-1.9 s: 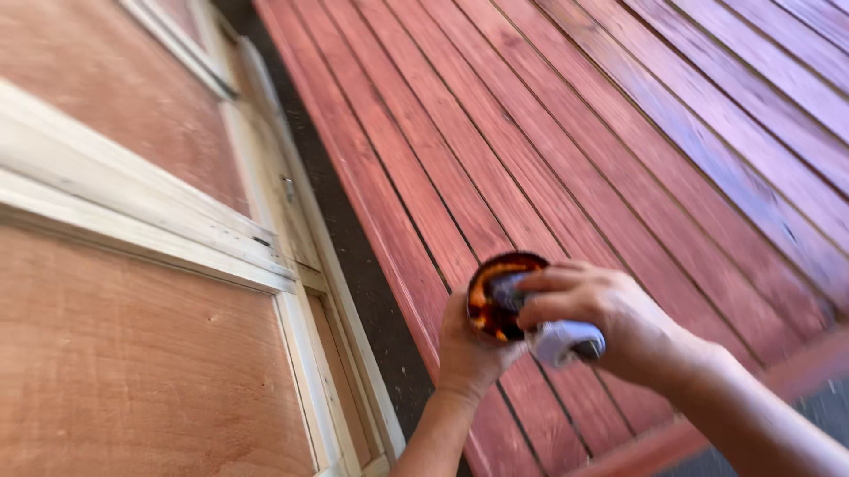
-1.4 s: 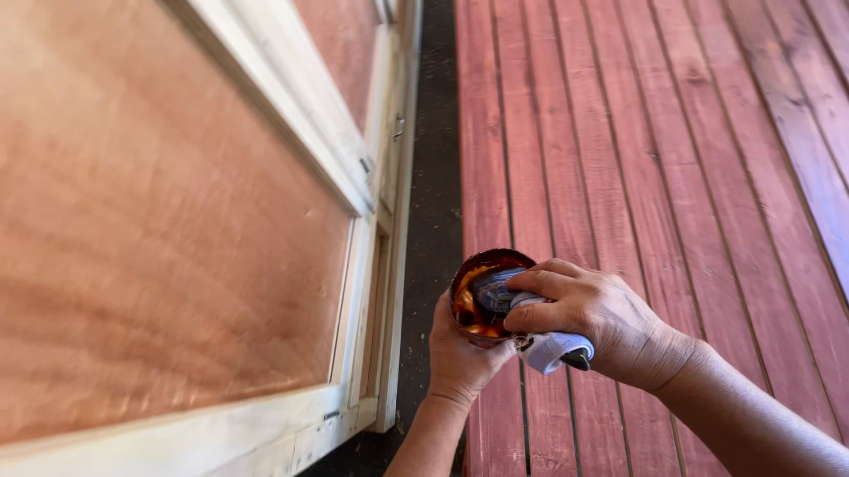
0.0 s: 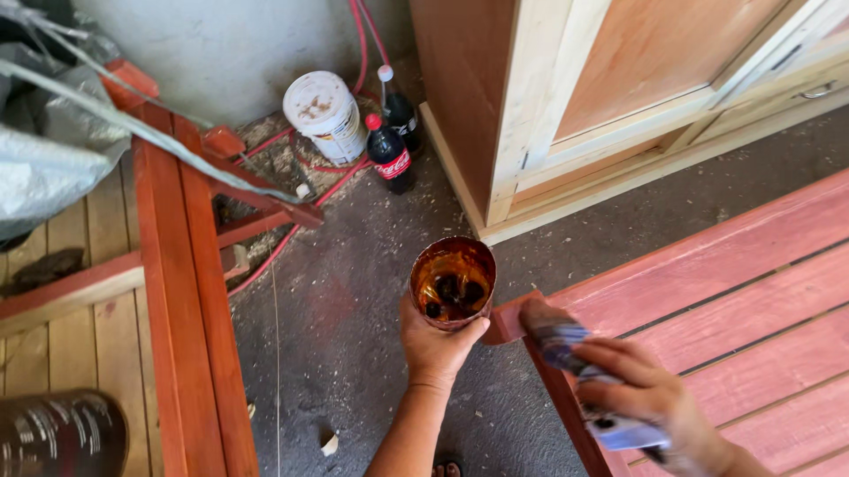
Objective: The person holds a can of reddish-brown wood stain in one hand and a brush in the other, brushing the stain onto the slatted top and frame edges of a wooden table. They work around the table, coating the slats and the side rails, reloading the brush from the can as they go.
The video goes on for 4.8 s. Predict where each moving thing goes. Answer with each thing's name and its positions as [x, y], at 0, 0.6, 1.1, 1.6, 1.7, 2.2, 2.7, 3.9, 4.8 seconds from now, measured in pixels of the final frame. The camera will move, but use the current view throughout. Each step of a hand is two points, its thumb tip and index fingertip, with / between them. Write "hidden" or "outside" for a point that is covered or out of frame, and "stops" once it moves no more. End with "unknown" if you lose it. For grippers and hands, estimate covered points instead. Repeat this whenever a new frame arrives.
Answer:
small open container of wood stain: [452, 282] [424, 301] [434, 293] [418, 296] [423, 297] [449, 281] [419, 267] [463, 249] [464, 256]
brush wrapped in blue striped cloth: [592, 375] [586, 349] [555, 365] [613, 370] [581, 367] [588, 280] [426, 288] [531, 283] [525, 300]
left hand: [483, 319]/[430, 277] [462, 329]/[400, 299] [472, 320]/[408, 290] [459, 322]/[399, 295] [464, 325]/[404, 297] [471, 301]/[412, 267] [443, 293]/[390, 244] [467, 264]/[433, 228] [467, 274]/[436, 237]
right hand: [593, 411]/[587, 386] [597, 397]/[583, 371] [566, 419]/[552, 394] [626, 427]/[612, 400] [597, 424]/[581, 399] [568, 309]/[571, 294] [417, 308]/[409, 293] [536, 297]/[529, 291] [533, 310]/[521, 304]

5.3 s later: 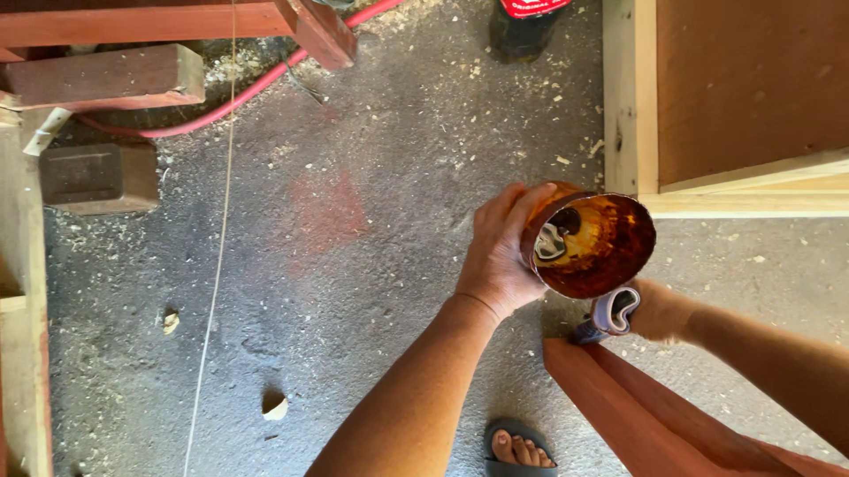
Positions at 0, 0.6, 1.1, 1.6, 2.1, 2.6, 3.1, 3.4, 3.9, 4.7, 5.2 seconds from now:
small open container of wood stain: [586, 242] [584, 235] [565, 241] [617, 225] [574, 237] [561, 235] [663, 214] [734, 218] outside [811, 230] outside
brush wrapped in blue striped cloth: [605, 319] [620, 315] [595, 318] [746, 357] [607, 326] [580, 325] [700, 372] [832, 426] outside outside outside
left hand: [566, 268]/[548, 189] [568, 268]/[547, 182] [546, 265]/[524, 188] [593, 256]/[570, 163] [561, 263]/[535, 184] [549, 264]/[523, 187] [631, 246]/[614, 137] [697, 266]/[680, 117] [787, 273]/[806, 66] [756, 276]/[750, 99] [803, 261]/[834, 54]
right hand: [601, 328]/[586, 310] [622, 336]/[602, 317] [585, 333]/[570, 310] [752, 382]/[703, 351] [612, 350]/[594, 330] [582, 341]/[563, 327] [732, 414]/[699, 378] outside/[811, 428] outside outside outside

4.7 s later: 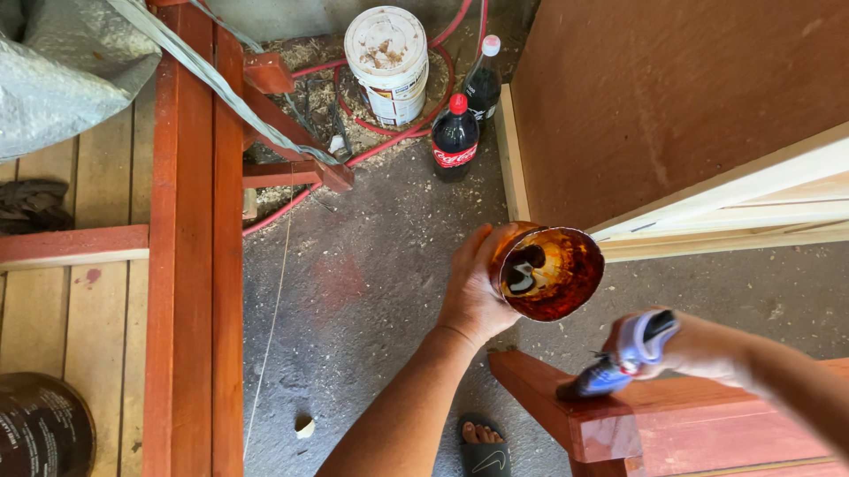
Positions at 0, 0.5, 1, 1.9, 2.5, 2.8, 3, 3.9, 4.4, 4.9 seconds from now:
small open container of wood stain: [547, 272] [556, 258] [543, 265] [525, 262] [483, 267] [476, 287] [464, 306] [471, 330] [474, 336] [473, 347]
brush wrapped in blue striped cloth: [625, 358] [658, 359] [636, 353] [615, 354] [546, 387] [544, 444] [535, 431] [508, 408] [521, 421] [496, 394]
left hand: [541, 292]/[513, 228] [551, 283]/[528, 217] [538, 286]/[514, 225] [522, 285]/[491, 225] [485, 288]/[449, 236] [474, 309]/[437, 252] [468, 323]/[436, 272] [476, 349]/[445, 299] [471, 346]/[445, 307] [470, 363]/[448, 315]
right hand: [634, 377]/[622, 361] [670, 374]/[669, 368] [637, 365]/[627, 354] [616, 369]/[615, 363] [552, 400]/[540, 401] [540, 447]/[540, 452] [529, 453]/[527, 450] [500, 426]/[498, 400] [507, 434]/[512, 415] [485, 397]/[493, 384]

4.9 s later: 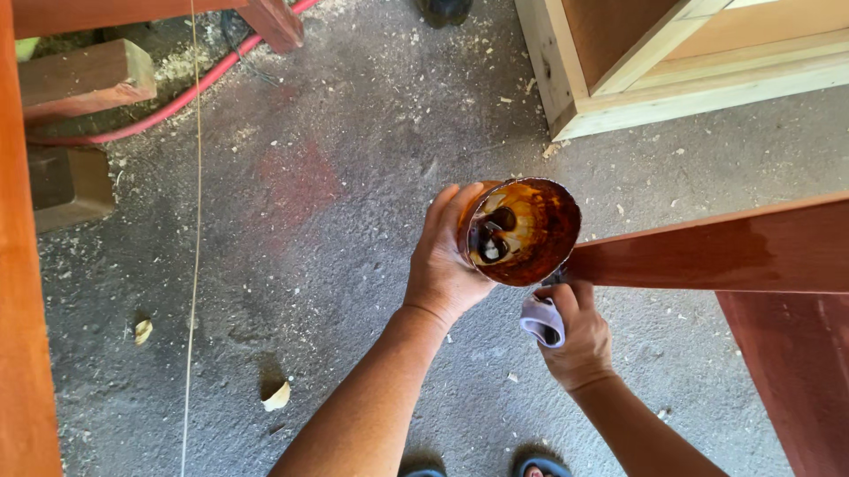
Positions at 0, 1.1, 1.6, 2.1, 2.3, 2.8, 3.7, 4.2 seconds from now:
small open container of wood stain: [519, 232] [521, 223] [534, 204] [629, 169] [644, 152] [589, 189] [516, 210] [623, 140]
brush wrapped in blue striped cloth: [545, 309] [521, 309] [576, 304] [801, 365] outside [610, 318] [516, 302] [632, 330]
left hand: [513, 259]/[476, 186] [516, 250]/[482, 179] [535, 237]/[490, 159] [620, 220]/[564, 89] [630, 212]/[576, 63] [589, 232]/[542, 129] [518, 242]/[479, 169] [613, 192]/[558, 74]
right hand: [530, 315]/[540, 295] [518, 318]/[520, 301] [571, 325]/[574, 298] [755, 388]/[782, 357] [829, 447]/outside [592, 332]/[611, 297] [512, 306]/[519, 291] [621, 352]/[632, 324]

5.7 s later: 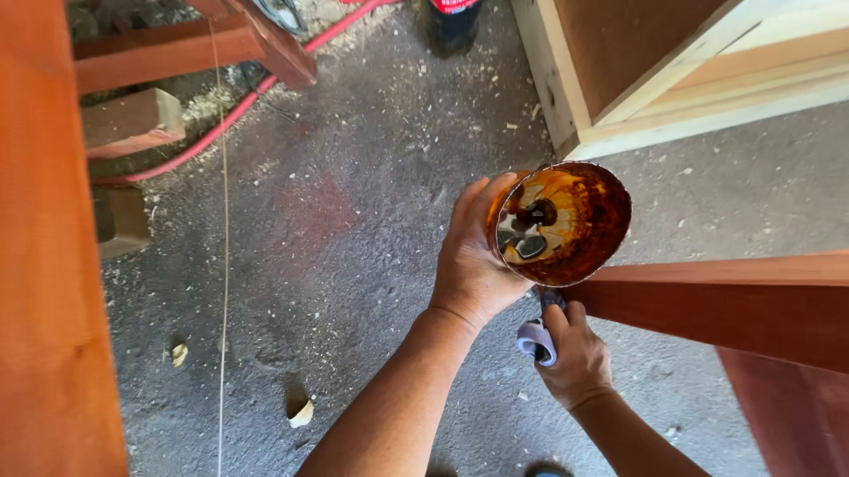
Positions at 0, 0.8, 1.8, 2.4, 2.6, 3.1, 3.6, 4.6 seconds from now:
small open container of wood stain: [560, 224] [634, 207] outside outside outside outside outside outside
brush wrapped in blue striped cloth: [543, 330] [630, 353] outside outside outside outside outside outside
left hand: [556, 261]/[511, 179] [628, 252]/[571, 137] [842, 275]/[804, 48] outside outside outside outside outside
right hand: [540, 339]/[548, 320] [619, 372]/[640, 338] outside outside outside outside outside outside

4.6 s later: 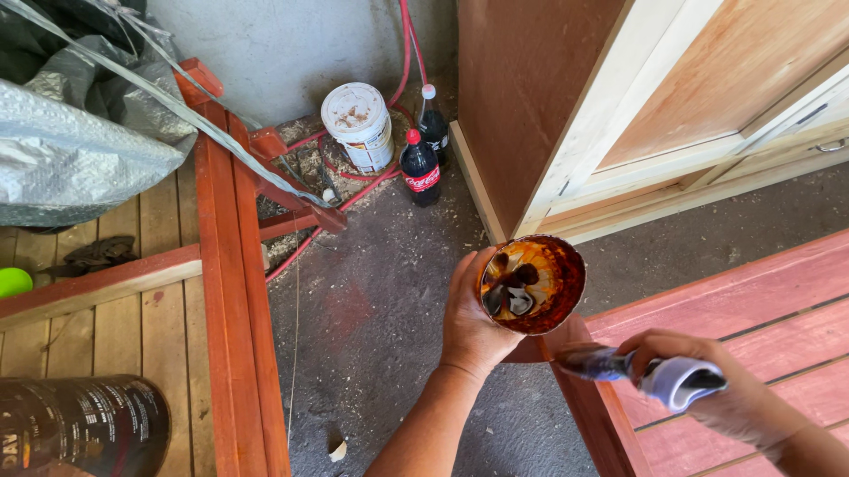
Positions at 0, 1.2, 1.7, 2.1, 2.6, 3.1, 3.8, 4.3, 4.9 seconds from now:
small open container of wood stain: [529, 285] [528, 307] [506, 340] [495, 371] [530, 413] [483, 366] [451, 357] [484, 361] [490, 352]
brush wrapped in blue striped cloth: [638, 371] [683, 294] [534, 395] [547, 468] [640, 415] [578, 373] [508, 349] [539, 354] [558, 336]
left hand: [546, 311]/[500, 251] [550, 327]/[504, 272] [535, 376]/[482, 313] [530, 437]/[484, 356] [548, 444]/[505, 369] [513, 401]/[465, 346] [482, 382]/[440, 340] [498, 391]/[464, 349] [507, 384]/[473, 344]
right hand: [639, 400]/[642, 388] [659, 326]/[663, 306] [528, 414]/[513, 397] outside [667, 425]/[672, 410] [602, 377]/[587, 372] [529, 360]/[519, 352] [557, 370]/[551, 359] [569, 348]/[562, 340]

